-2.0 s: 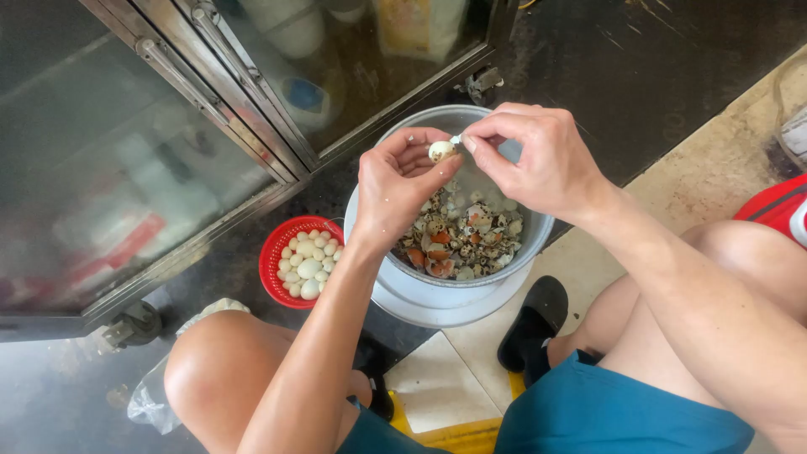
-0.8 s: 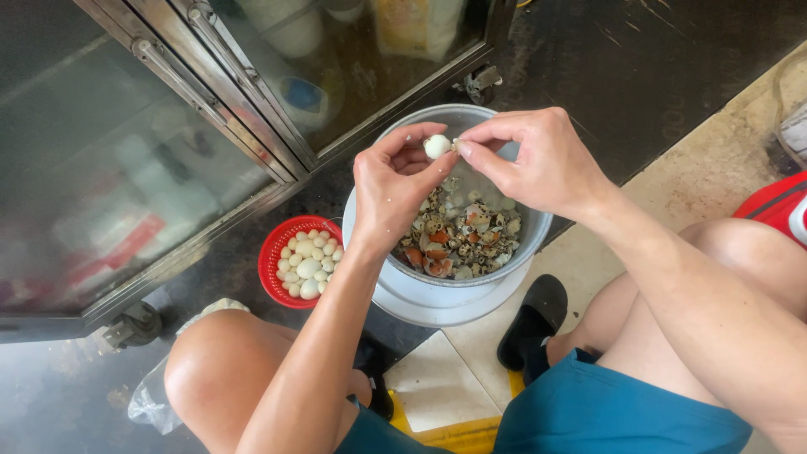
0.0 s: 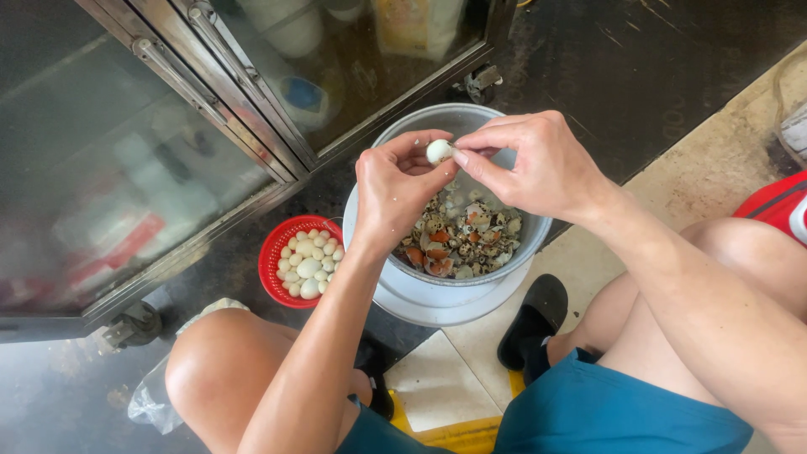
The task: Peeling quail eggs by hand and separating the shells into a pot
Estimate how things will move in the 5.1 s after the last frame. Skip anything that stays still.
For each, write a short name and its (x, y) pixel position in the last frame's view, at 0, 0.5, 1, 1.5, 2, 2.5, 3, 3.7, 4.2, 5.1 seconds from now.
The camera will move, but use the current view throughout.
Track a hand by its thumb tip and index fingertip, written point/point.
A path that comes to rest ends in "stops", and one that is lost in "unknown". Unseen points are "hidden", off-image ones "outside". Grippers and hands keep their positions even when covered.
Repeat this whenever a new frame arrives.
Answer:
left hand: (461, 161)/(447, 137) (466, 162)/(451, 138) (462, 166)/(450, 139) (468, 158)/(453, 110) (462, 160)/(446, 131) (463, 163)/(455, 138) (457, 151)/(443, 115) (433, 145)/(437, 118) (425, 135)/(420, 100) (446, 215)/(442, 210)
right hand: (461, 152)/(450, 148) (463, 155)/(451, 153) (463, 152)/(452, 154) (474, 136)/(473, 139) (461, 147)/(452, 143) (466, 150)/(456, 153) (483, 133)/(472, 136) (464, 159)/(466, 138) (459, 154)/(447, 132) (484, 181)/(481, 177)

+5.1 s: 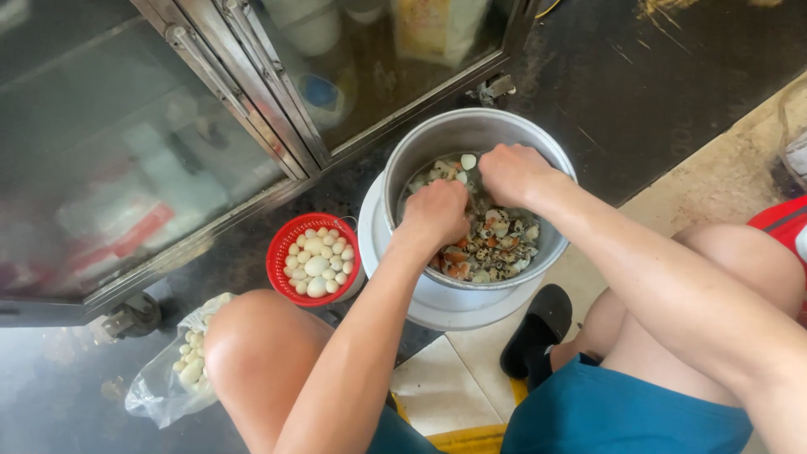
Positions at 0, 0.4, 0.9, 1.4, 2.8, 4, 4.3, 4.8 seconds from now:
quail egg: (458, 153) (459, 156) (327, 161) hidden hidden hidden hidden hidden
quail egg: hidden hidden hidden (480, 179) (470, 157) (483, 154) stops
left hand: (460, 220)/(455, 214) (478, 153)/(470, 150) (340, 160)/(331, 151) (313, 235)/(305, 231) (470, 134)/(467, 160) (480, 150)/(481, 139) (482, 157)/(483, 135) (476, 154)/(476, 133)
right hand: (499, 188)/(496, 184) (472, 173)/(460, 149) (490, 206)/(494, 199) (478, 195)/(470, 179) (490, 156)/(487, 150) (503, 146)/(495, 144) (512, 137)/(506, 137) (498, 155)/(494, 149)

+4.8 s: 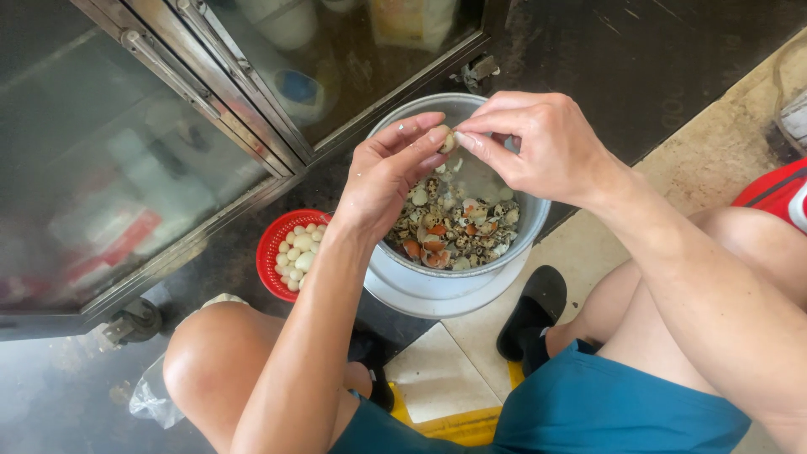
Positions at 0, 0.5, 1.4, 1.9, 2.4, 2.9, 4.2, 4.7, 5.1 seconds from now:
quail egg: (446, 140) (449, 141) (430, 137) (438, 147) (432, 139) (439, 139) (441, 148) (426, 144) (415, 141)
left hand: (439, 139)/(441, 117) (442, 141)/(448, 126) (452, 149)/(437, 124) (458, 155)/(447, 134) (457, 148)/(444, 122) (459, 147)/(448, 119) (438, 143)/(399, 85) (442, 200)/(431, 190) (424, 173)/(417, 177)
right hand: (460, 139)/(457, 133) (468, 134)/(466, 139) (475, 138)/(464, 134) (463, 139)/(455, 143) (470, 131)/(466, 135) (454, 139)/(454, 135) (451, 161)/(441, 133) (466, 160)/(459, 153) (448, 161)/(450, 149)

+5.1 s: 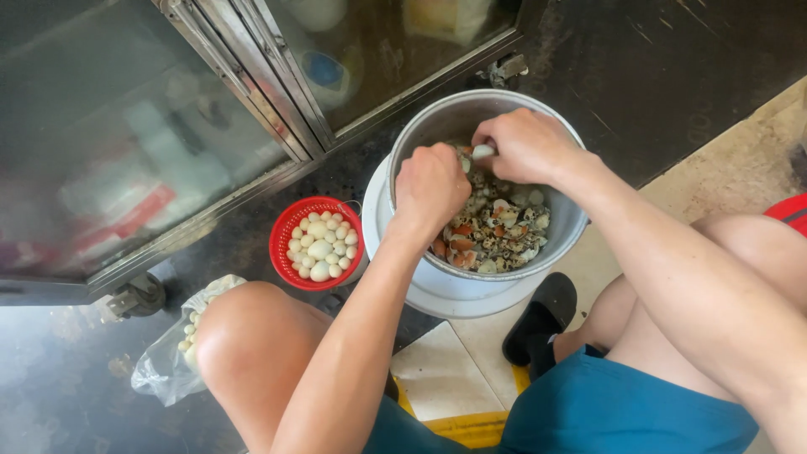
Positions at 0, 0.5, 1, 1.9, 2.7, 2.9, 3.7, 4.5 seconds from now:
quail egg: (456, 137) (442, 132) (321, 203) hidden hidden hidden hidden hidden
quail egg: hidden hidden hidden (464, 154) (500, 123) (490, 122) (484, 130) (493, 132)
left hand: (455, 171)/(445, 174) (453, 135)/(455, 124) (331, 208)/(328, 197) (431, 138)/(434, 127) (483, 113)/(494, 126) (476, 120)/(488, 111) (479, 118)/(480, 117) (484, 134)/(489, 117)
right hand: (480, 160)/(481, 148) (499, 149)/(491, 146) (523, 184)/(523, 182) (464, 177)/(458, 149) (496, 137)/(506, 111) (493, 134)/(496, 111) (501, 125)/(500, 122) (515, 117)/(511, 120)

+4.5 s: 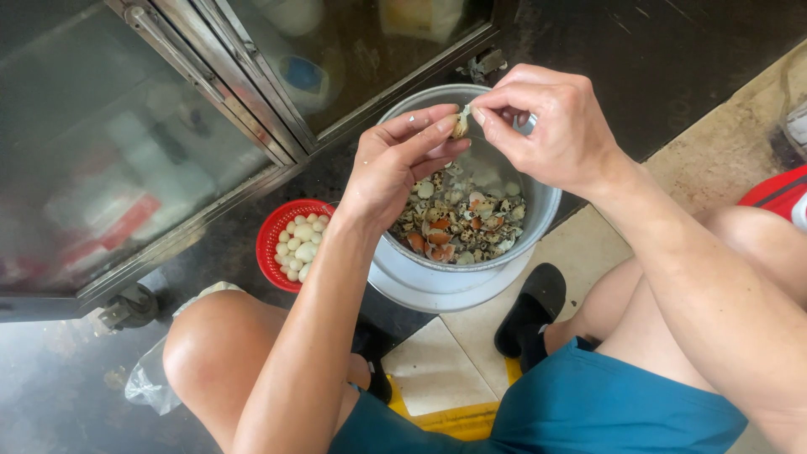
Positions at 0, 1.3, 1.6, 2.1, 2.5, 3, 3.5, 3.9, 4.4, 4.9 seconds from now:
quail egg: (458, 125) (461, 126) (461, 132) (459, 127) (458, 127) (436, 117) (443, 129) (445, 137) (450, 125) (448, 125)
left hand: (448, 127)/(454, 110) (453, 129)/(453, 111) (456, 140)/(463, 114) (452, 128)/(453, 114) (452, 131)/(457, 111) (458, 132)/(446, 104) (459, 138)/(459, 121) (462, 142)/(460, 134) (468, 142)/(460, 105) (470, 144)/(455, 88)
right hand: (477, 109)/(473, 111) (480, 111)/(474, 113) (489, 107)/(480, 111) (474, 125)/(466, 125) (487, 114)/(484, 126) (482, 131)/(472, 125) (457, 133)/(452, 124) (465, 135)/(458, 137) (477, 120)/(470, 123) (487, 112)/(480, 113)

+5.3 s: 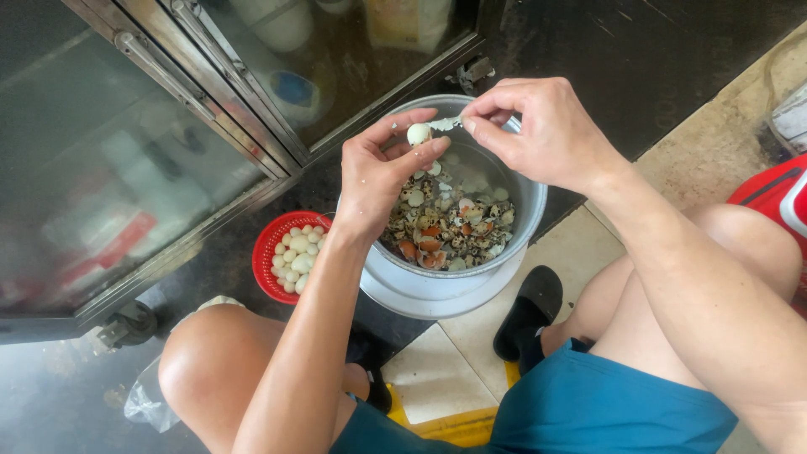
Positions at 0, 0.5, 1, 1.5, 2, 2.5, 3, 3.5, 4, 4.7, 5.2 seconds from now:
quail egg: (420, 135) (420, 120) (422, 131) (422, 139) (426, 127) (418, 129) (420, 132) (423, 143) (436, 131) (425, 124) (420, 140)
left hand: (443, 147)/(435, 115) (434, 143)/(428, 90) (442, 143)/(431, 109) (442, 149)/(435, 125) (445, 145)/(439, 109) (442, 143)/(427, 118) (442, 144)/(435, 119) (442, 149)/(439, 133) (449, 150)/(438, 109) (415, 121)/(430, 103) (405, 102)/(434, 154)
right hand: (466, 124)/(461, 124) (467, 135)/(474, 137) (445, 136)/(437, 128) (442, 136)/(433, 133) (453, 128)/(452, 132) (454, 126)/(451, 129) (453, 130)/(452, 124) (443, 141)/(441, 142) (454, 125)/(450, 125) (455, 117)/(450, 114) (445, 146)/(438, 125)

